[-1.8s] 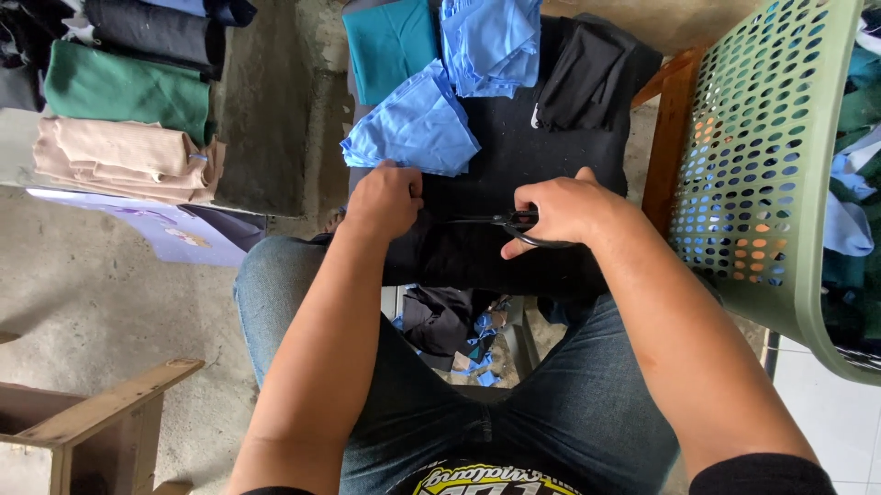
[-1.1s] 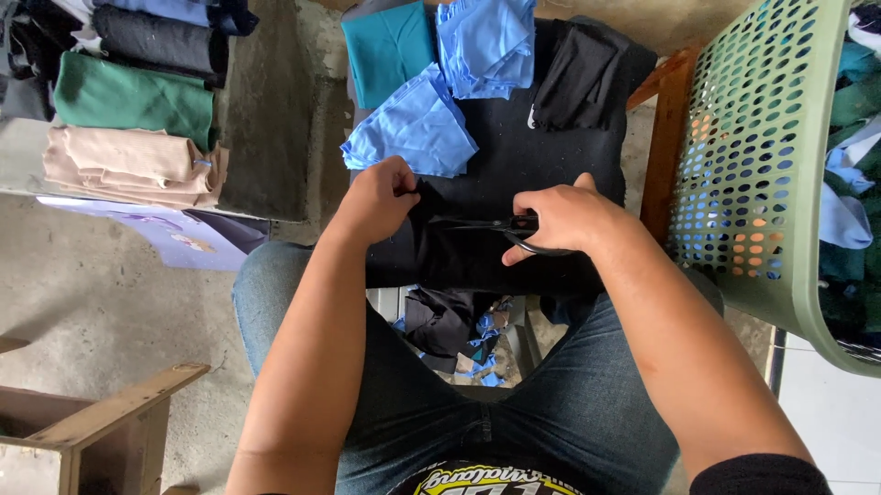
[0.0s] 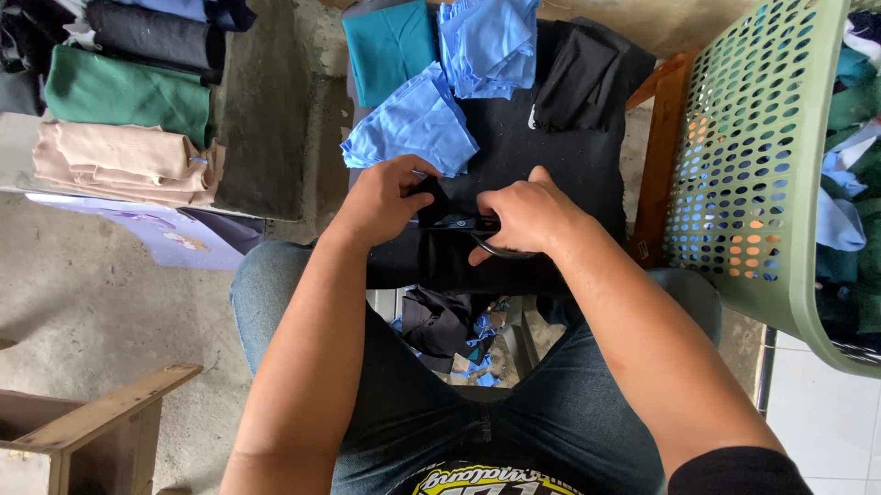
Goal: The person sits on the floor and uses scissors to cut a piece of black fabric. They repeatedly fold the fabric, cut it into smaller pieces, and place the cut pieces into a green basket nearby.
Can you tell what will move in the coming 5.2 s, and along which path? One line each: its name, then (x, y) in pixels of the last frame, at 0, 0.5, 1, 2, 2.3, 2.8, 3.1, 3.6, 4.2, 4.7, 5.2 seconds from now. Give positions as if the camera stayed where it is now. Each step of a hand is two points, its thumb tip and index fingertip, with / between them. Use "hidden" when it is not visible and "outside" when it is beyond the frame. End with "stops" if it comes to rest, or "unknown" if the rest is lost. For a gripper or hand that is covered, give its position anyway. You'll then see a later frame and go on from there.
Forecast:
black scissors: (476, 226) (490, 221) (554, 161) (572, 160) stops
black fabric piece: (479, 264) (484, 258) (484, 258) (498, 209) (488, 224) (491, 240) (498, 238) (486, 220) (527, 214) (585, 64) (585, 64)
left hand: (426, 198)/(434, 174) (415, 179)/(420, 153) (454, 353)/(450, 358) (415, 189)/(407, 186) (427, 227)/(372, 176) (399, 225)/(410, 209) (406, 205)/(405, 225) (465, 251)/(501, 227) (458, 214)/(442, 190) (454, 251)/(446, 208) (438, 233)/(425, 197)
right hand: (466, 265)/(490, 222) (484, 258)/(511, 224) (555, 190)/(580, 168) (577, 223)/(587, 192) (560, 224)/(573, 199) (582, 237)/(583, 221) (601, 205)/(603, 204) (471, 245)/(498, 210) (558, 188)/(549, 164) (647, 44)/(687, 3) (455, 319)/(448, 312)

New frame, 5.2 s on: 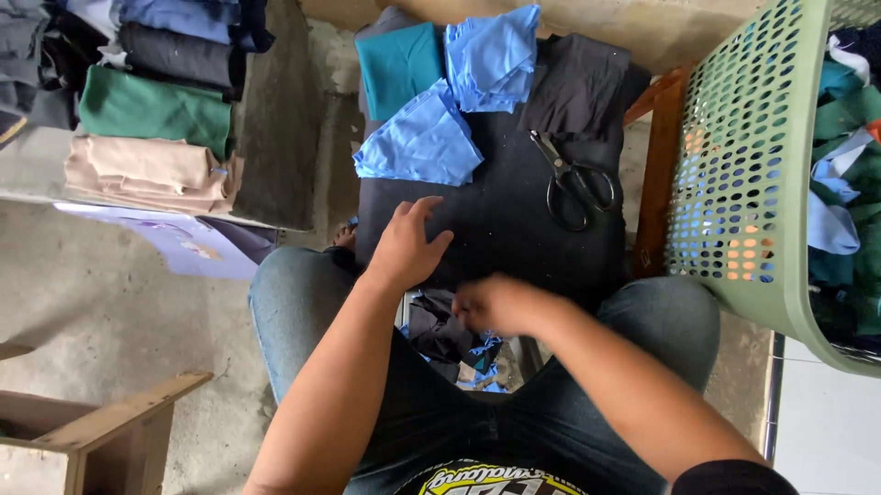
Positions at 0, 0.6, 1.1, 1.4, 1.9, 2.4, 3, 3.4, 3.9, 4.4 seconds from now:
black fabric piece: (438, 325) (435, 322) (474, 332) (503, 289) (484, 303) (469, 293) (453, 296) (491, 304) (534, 330) (551, 357)
left hand: (448, 237)/(435, 203) (446, 228)/(449, 212) (475, 332)/(489, 292) (482, 262)/(488, 258) (468, 251)/(476, 266) (398, 274)/(415, 262) (451, 271)/(466, 254) (509, 310)/(525, 277) (529, 372)/(545, 323) (543, 362)/(556, 334)
right hand: (465, 321)/(458, 314) (464, 322)/(474, 321) (504, 336)/(490, 333) (550, 260)/(532, 240) (508, 300)/(519, 254) (582, 291)/(576, 261) (486, 324)/(495, 280) (488, 293)/(504, 260) (543, 291)/(524, 274) (565, 321)/(548, 313)

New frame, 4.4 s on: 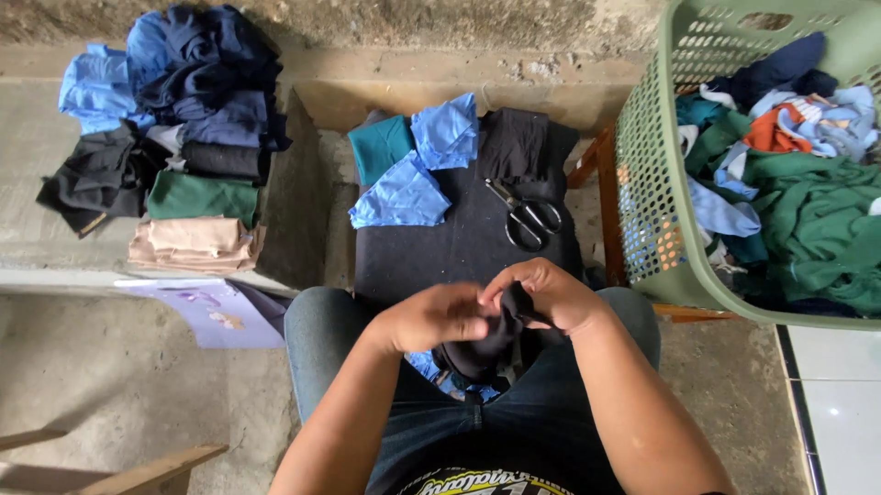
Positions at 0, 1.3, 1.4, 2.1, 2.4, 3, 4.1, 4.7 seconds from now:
black fabric piece: (496, 333) (496, 316) (485, 337) (454, 319) (464, 322) (461, 316) (478, 295) (477, 284)
left hand: (487, 334)/(497, 314) (469, 332)/(473, 312) (459, 327)/(457, 317) (425, 342)/(432, 291) (440, 326)/(443, 306) (425, 317)/(436, 301) (442, 289)/(436, 276) (435, 291)/(429, 267)
right hand: (499, 299)/(489, 300) (499, 229)/(509, 194) (492, 257)/(498, 254) (467, 314)/(475, 321) (481, 338)/(469, 286) (509, 316)/(482, 280) (517, 269)/(513, 269) (513, 259)/(514, 259)

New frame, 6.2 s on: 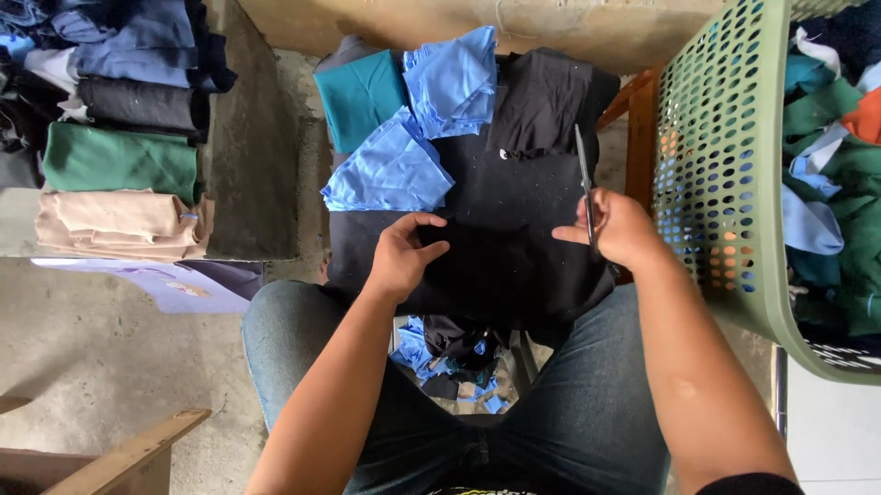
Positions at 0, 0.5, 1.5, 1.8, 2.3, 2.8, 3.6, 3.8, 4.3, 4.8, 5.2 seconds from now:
black scissors: (588, 193) (486, 217) (519, 235) (512, 238) (497, 243) (494, 249) (488, 255) (488, 254) (530, 194) (536, 179) (536, 179)
black fabric piece: (498, 272) (486, 278) (496, 271) (494, 271) (492, 277) (491, 280) (490, 287) (490, 289) (494, 272) (494, 272) (487, 288)
left hand: (444, 248)/(442, 224) (443, 243)/(444, 218) (452, 250)/(454, 214) (455, 256)/(461, 219) (459, 261)/(468, 227) (459, 264)/(468, 230) (455, 271)/(465, 243) (454, 274)/(465, 244) (410, 230)/(415, 210) (442, 351)/(436, 342) (439, 265)/(434, 255)
right hand: (560, 236)/(586, 221) (475, 243)/(490, 233) (520, 279)/(545, 251) (512, 282)/(531, 255) (497, 286)/(512, 259) (493, 289)/(506, 264) (491, 291)/(516, 274) (487, 295)/(509, 277) (544, 212)/(547, 191) (479, 256)/(471, 223) (467, 248)/(469, 247)

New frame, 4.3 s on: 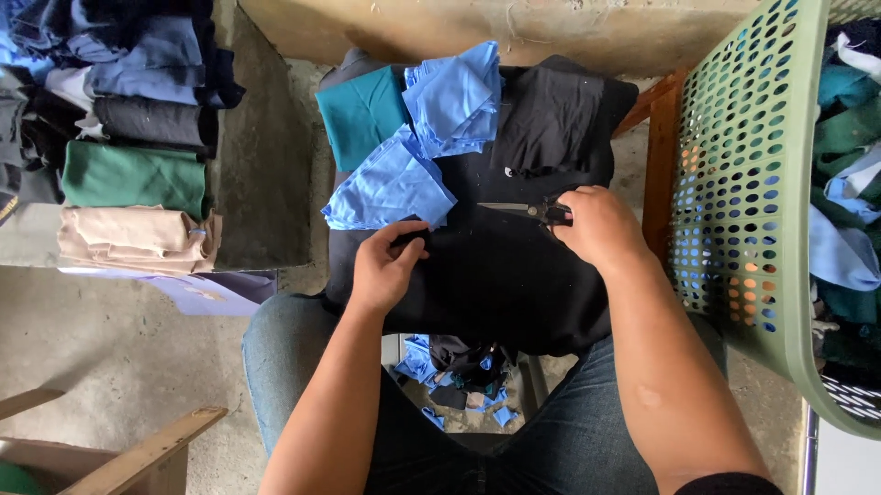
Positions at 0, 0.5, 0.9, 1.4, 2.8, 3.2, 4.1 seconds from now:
black scissors: (542, 212) (552, 197) stops
black fabric piece: (502, 286) (502, 286) (493, 314) (508, 300) (506, 292) (502, 294) (528, 306)
left hand: (416, 246)/(422, 225) (446, 372)/(441, 360) (445, 284)/(441, 272) (452, 280)/(438, 270) (419, 223)/(447, 238) (429, 298)/(415, 291) (456, 287)/(440, 288)
right hand: (558, 229)/(562, 206) (486, 276)/(480, 241) (474, 268)/(477, 267) (527, 255)/(536, 248) (565, 214)/(560, 221) (545, 296)/(566, 293) (567, 252)/(561, 255)

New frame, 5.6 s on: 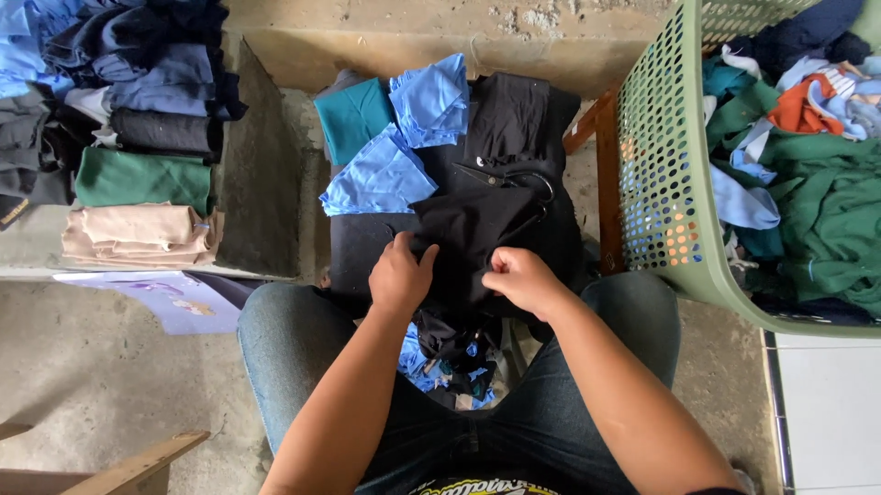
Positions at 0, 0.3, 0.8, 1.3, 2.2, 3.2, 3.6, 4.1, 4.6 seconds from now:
black fabric piece: (475, 237) (474, 244) (498, 257) (481, 315) (487, 269) (427, 279) (426, 281) (445, 298) (454, 323)
left hand: (432, 247)/(408, 240) (434, 247)/(427, 227) (461, 256)/(479, 241) (460, 379)/(466, 333) (488, 277)/(473, 277) (400, 288)/(416, 238) (405, 287)/(407, 239) (394, 287)/(403, 265) (393, 306)/(414, 284)
right hand: (487, 283)/(494, 284) (512, 263)/(504, 238) (525, 250)/(509, 231) (513, 272)/(502, 280) (488, 276)/(461, 222) (447, 296)/(454, 288) (452, 299)/(447, 287) (509, 305)/(509, 294) (528, 328)/(517, 322)

